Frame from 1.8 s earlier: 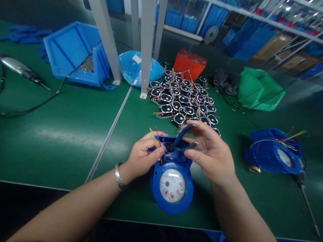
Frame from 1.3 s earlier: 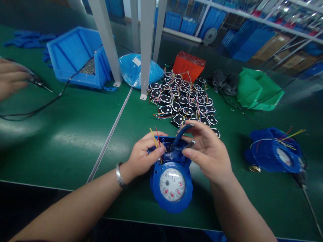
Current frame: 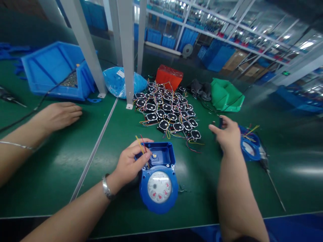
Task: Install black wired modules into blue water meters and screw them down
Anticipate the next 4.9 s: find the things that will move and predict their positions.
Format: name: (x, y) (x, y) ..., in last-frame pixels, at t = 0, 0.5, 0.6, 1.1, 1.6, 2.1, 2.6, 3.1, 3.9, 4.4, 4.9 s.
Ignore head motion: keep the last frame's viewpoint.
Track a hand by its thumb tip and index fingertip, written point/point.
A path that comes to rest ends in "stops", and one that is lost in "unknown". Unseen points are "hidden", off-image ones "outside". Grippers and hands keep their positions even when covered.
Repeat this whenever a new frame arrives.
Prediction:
blue-handled pliers: (221, 125) hidden hidden hidden hidden (213, 144) stops
blue water meter: (158, 177) (159, 179) (160, 178) (161, 183) (165, 191) (162, 198) (158, 193) (159, 191) (161, 190) (167, 189) (157, 183)
black wired module: (195, 135) (195, 135) (195, 135) (202, 138) (194, 156) (174, 160) (163, 163) (163, 161) (163, 161) (167, 164) (163, 159)
left hand: (150, 153)/(150, 159) (149, 153)/(149, 160) (149, 153)/(149, 160) (150, 156)/(149, 162) (159, 162)/(157, 149) (147, 173)/(149, 177) (143, 173)/(136, 164) (144, 173)/(139, 164) (143, 174)/(144, 170) (157, 148)/(156, 140) (170, 163)/(165, 158)
right hand: (210, 126)/(219, 116) (202, 136)/(206, 127) (202, 138)/(199, 129) (198, 142)/(200, 136) (191, 157)/(188, 146) (176, 159)/(170, 151) (168, 164)/(161, 155) (168, 162)/(159, 154) (168, 162)/(158, 157) (263, 150)/(261, 144) (266, 146)/(267, 147)

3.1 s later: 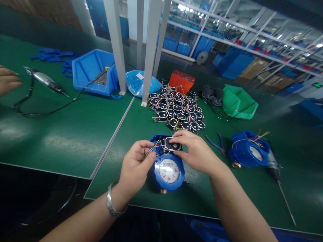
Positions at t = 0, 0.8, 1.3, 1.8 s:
left hand: (156, 152)/(153, 146) (156, 153)/(156, 150) (169, 133)/(168, 128) (177, 152)/(172, 149)
right hand: (175, 150)/(169, 142) (175, 150)/(167, 145) (266, 149)/(265, 144) (278, 155)/(279, 156)

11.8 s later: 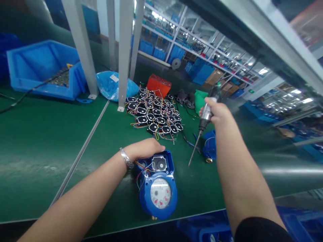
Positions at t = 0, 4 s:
electric screwdriver: (207, 113) (185, 129)
left hand: (168, 148)/(156, 155) (160, 215)/(177, 199)
right hand: (203, 101)/(201, 107) (226, 146)/(221, 148)

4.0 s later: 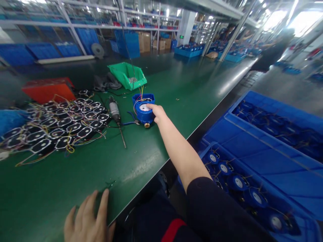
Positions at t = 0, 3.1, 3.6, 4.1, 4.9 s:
blue water meter: (144, 110) (233, 203) (232, 202) hidden hidden
right hand: (149, 101)/(149, 105) (231, 202)/(236, 207) unknown

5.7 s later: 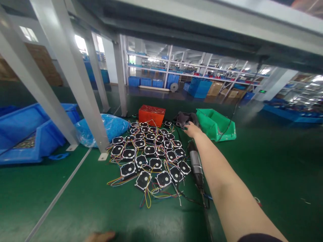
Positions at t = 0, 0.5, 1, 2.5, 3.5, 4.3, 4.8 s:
grey cloth: (187, 120) (187, 120) (215, 120) outside outside outside outside
right hand: (184, 130)/(185, 126) (180, 125)/(182, 122) (238, 88)/(240, 84) outside outside outside unknown

